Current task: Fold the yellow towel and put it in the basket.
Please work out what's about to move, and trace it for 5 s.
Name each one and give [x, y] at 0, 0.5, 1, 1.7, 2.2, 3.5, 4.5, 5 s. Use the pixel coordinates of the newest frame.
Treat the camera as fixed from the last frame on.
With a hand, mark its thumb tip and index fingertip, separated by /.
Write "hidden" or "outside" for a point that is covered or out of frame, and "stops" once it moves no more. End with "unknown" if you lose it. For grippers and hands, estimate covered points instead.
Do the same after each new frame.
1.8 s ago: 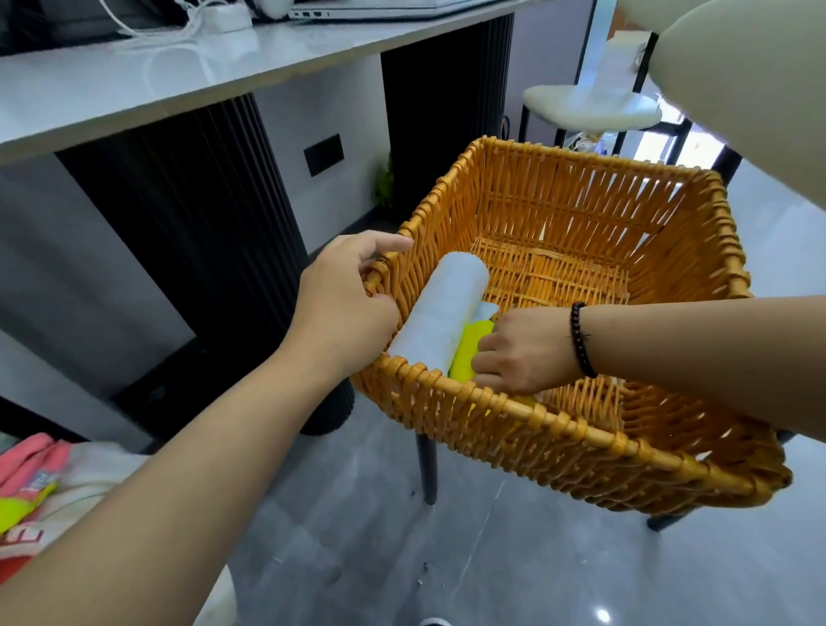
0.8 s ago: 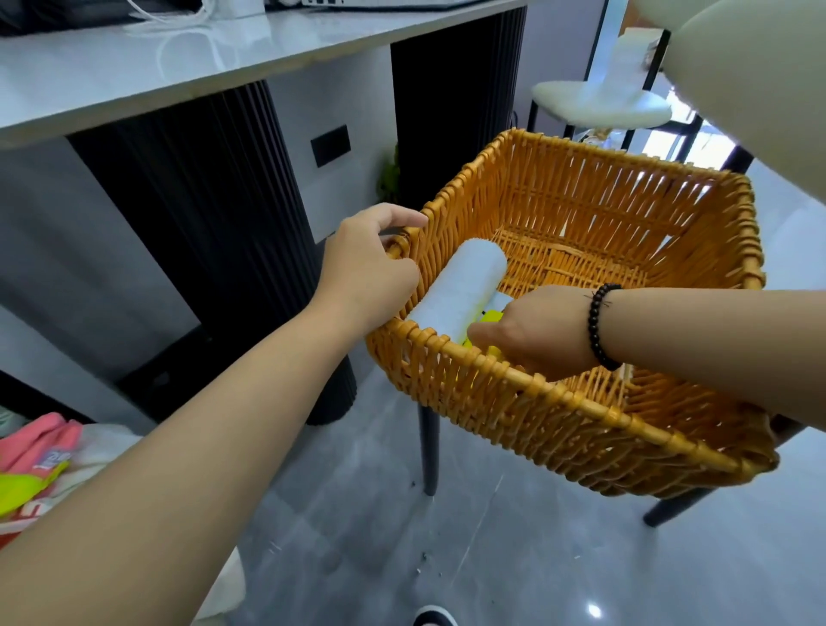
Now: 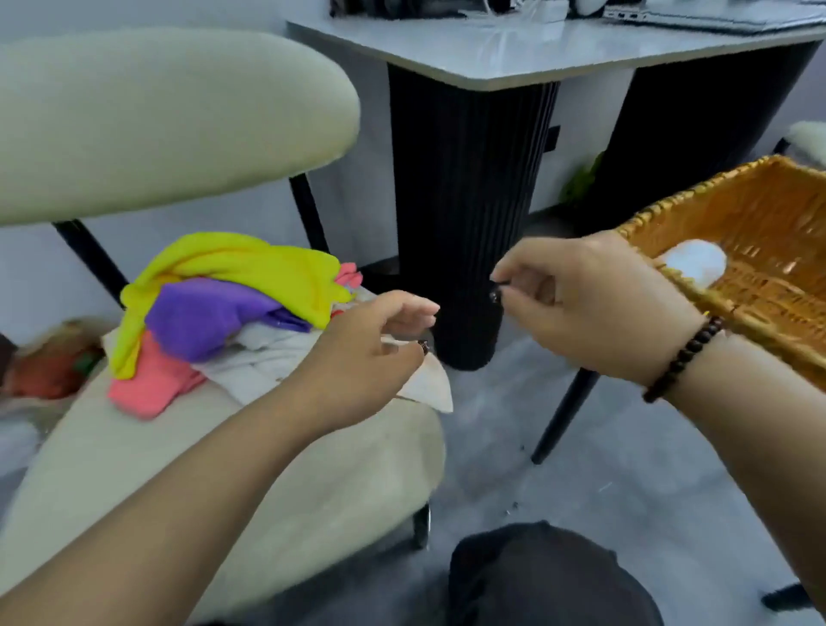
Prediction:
large yellow towel: [232, 265] [232, 265] [232, 265] [182, 253] [194, 427] [220, 615] [238, 520] [250, 460]
left hand: [416, 347]/[443, 313] [166, 452]/[183, 412] [111, 417]/[128, 381] [108, 378]/[109, 343] [139, 385]/[140, 359] outside/[50, 499] outside [46, 340]/[48, 339]
right hand: [504, 286]/[494, 283] [293, 391]/[292, 401] [272, 344]/[258, 346] [199, 258]/[210, 257] [130, 523]/[169, 519] [164, 594]/[222, 532] [318, 363]/[334, 378] [315, 282]/[319, 290]

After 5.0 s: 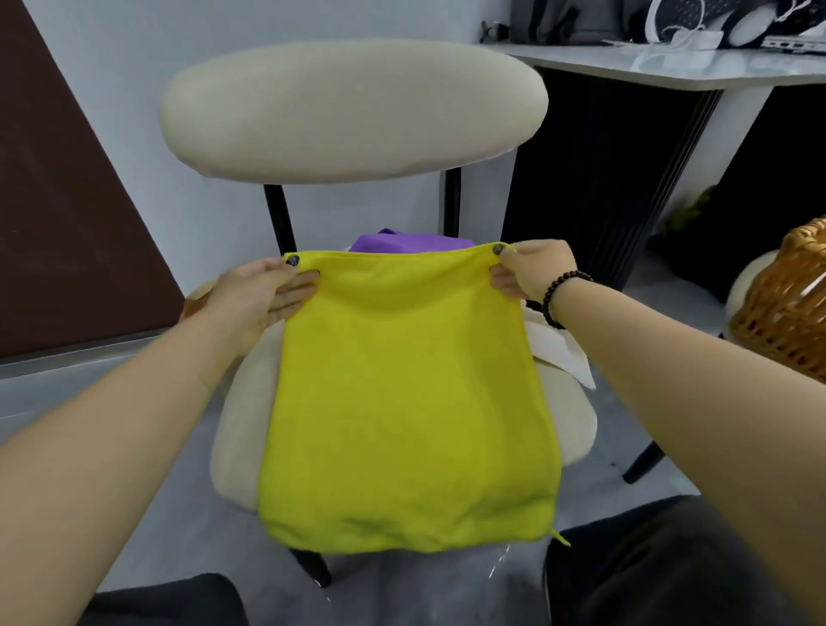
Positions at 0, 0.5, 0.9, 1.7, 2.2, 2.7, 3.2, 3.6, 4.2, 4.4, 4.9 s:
wicker basket: [787, 299] [787, 299] [787, 299] [787, 299] [787, 299] [787, 299] [787, 299] [787, 299] [787, 299] outside outside
large yellow towel: [410, 400] [409, 359] [407, 384] stops
left hand: [295, 265]/[297, 264] [286, 247]/[296, 265] [283, 372]/[285, 358] [291, 436]/[289, 402] [296, 420]/[275, 388] [383, 374]/[370, 331] [363, 376]/[344, 335] [381, 363]/[379, 337] [820, 360]/[819, 368] outside outside
right hand: [498, 250]/[494, 259] [490, 240]/[497, 242] [514, 372]/[513, 346] [531, 430]/[540, 428] [522, 398]/[523, 369] [405, 385]/[403, 342] [456, 378]/[465, 330] [511, 361]/[500, 323] outside outside outside

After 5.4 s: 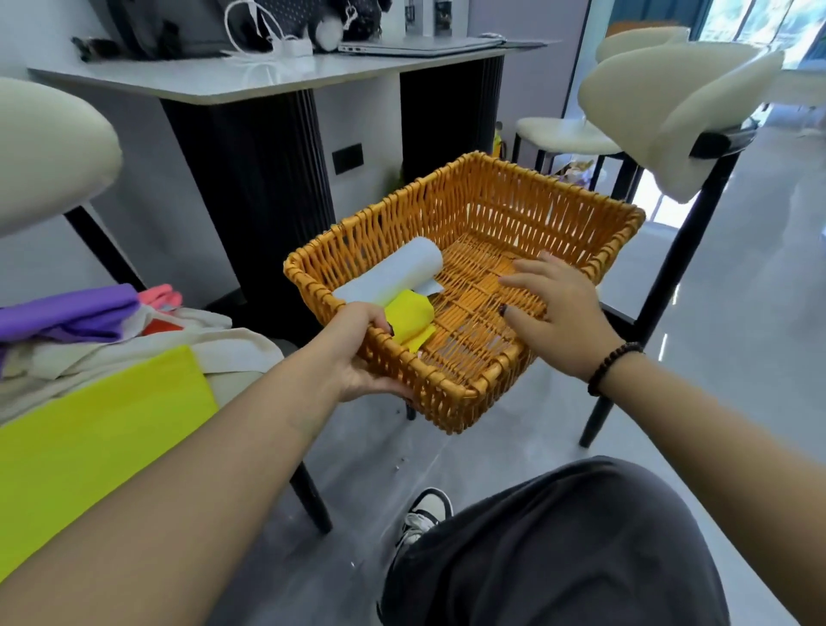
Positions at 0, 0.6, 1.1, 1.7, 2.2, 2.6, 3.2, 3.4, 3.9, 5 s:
wicker basket: [462, 284] [416, 340] [498, 440] [417, 569] outside outside outside outside stops
large yellow towel: [90, 439] [90, 439] [90, 439] [90, 439] [90, 439] [90, 439] [90, 439] [90, 439] [90, 439] [80, 491]
left hand: [389, 337]/[374, 326] [251, 495]/[273, 450] [350, 560]/[335, 556] outside outside unknown
right hand: [503, 303]/[497, 274] [540, 274]/[593, 223] [610, 382]/[623, 389] [492, 483]/[497, 485] unknown

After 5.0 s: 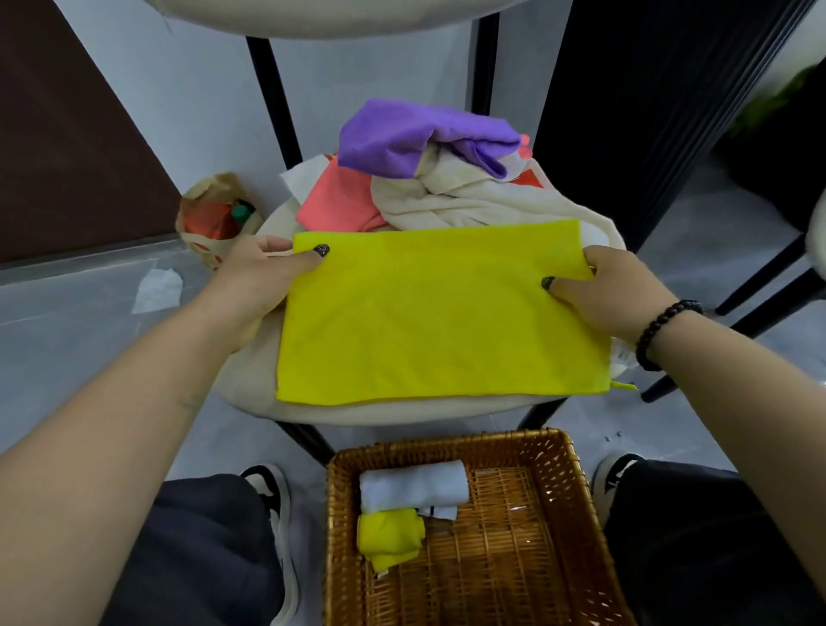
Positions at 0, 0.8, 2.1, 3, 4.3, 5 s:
large yellow towel: [441, 312] [422, 325] [435, 300] [450, 326] [446, 326] [444, 290]
left hand: [322, 252]/[311, 247] [387, 303]/[364, 250] [334, 197]/[316, 197] [315, 341]/[307, 333] [371, 307]/[372, 272] [348, 329]/[312, 303]
right hand: [540, 274]/[561, 288] [448, 301]/[451, 253] [542, 194]/[538, 193] [602, 309]/[602, 303] [539, 317]/[557, 272] [533, 225]/[532, 193]

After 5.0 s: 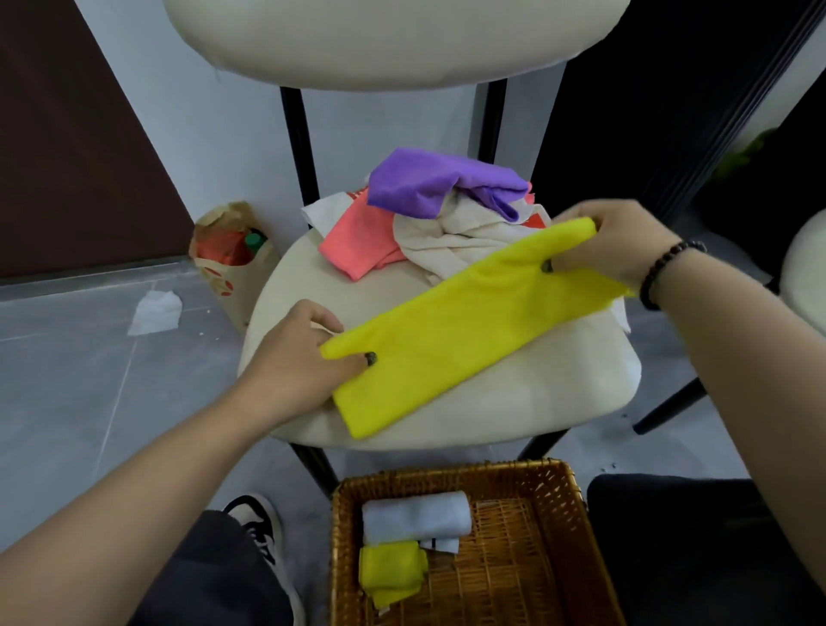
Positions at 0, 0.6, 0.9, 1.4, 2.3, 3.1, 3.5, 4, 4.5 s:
large yellow towel: [467, 323] [447, 290] [448, 283] [456, 272] [456, 277] [457, 282] [456, 288] [457, 279] [460, 290]
left hand: [376, 358]/[343, 332] [436, 361]/[436, 359] [438, 362]/[437, 357] [419, 352]/[425, 349] [428, 389]/[435, 373] [435, 384]/[436, 371] [439, 400]/[424, 397] [427, 392]/[416, 395] [432, 400]/[433, 394]
right hand: [547, 266]/[545, 238] [459, 203]/[449, 133] [474, 343]/[464, 330] [470, 408]/[461, 351] [485, 393]/[492, 377] [481, 399]/[475, 373] [491, 388]/[494, 388] [502, 387]/[496, 377] [493, 403]/[481, 387]

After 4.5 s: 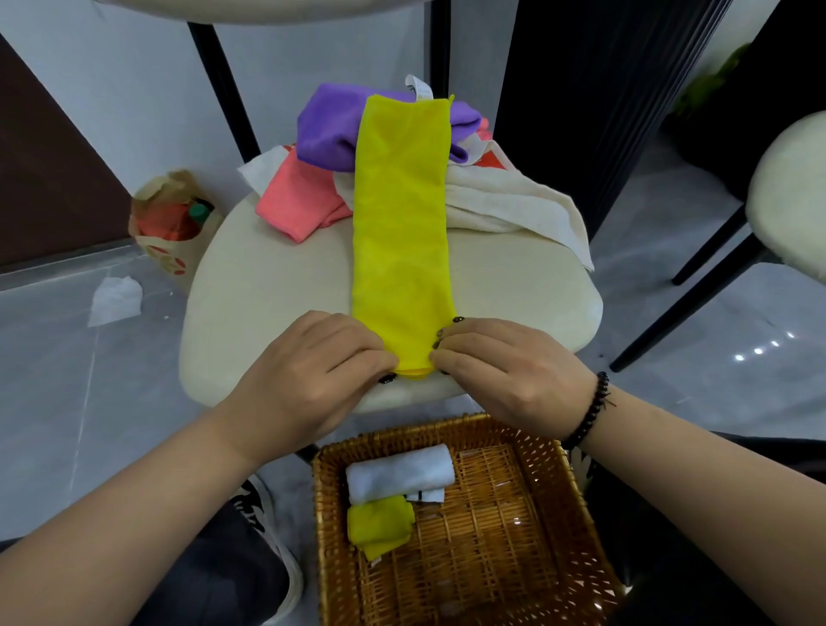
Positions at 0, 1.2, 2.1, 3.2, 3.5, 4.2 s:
large yellow towel: [403, 239] [399, 232] [402, 244] [402, 248] [395, 264] [396, 267]
left hand: [382, 359]/[385, 353] [374, 353]/[383, 326] [389, 352]/[391, 324] [378, 327]/[379, 301] [386, 326]/[380, 317] [396, 340]/[391, 303]
right hand: [447, 356]/[435, 341] [437, 343]/[432, 325] [433, 335]/[425, 323] [417, 336]/[421, 307] [424, 331]/[421, 313] [431, 337]/[419, 311]

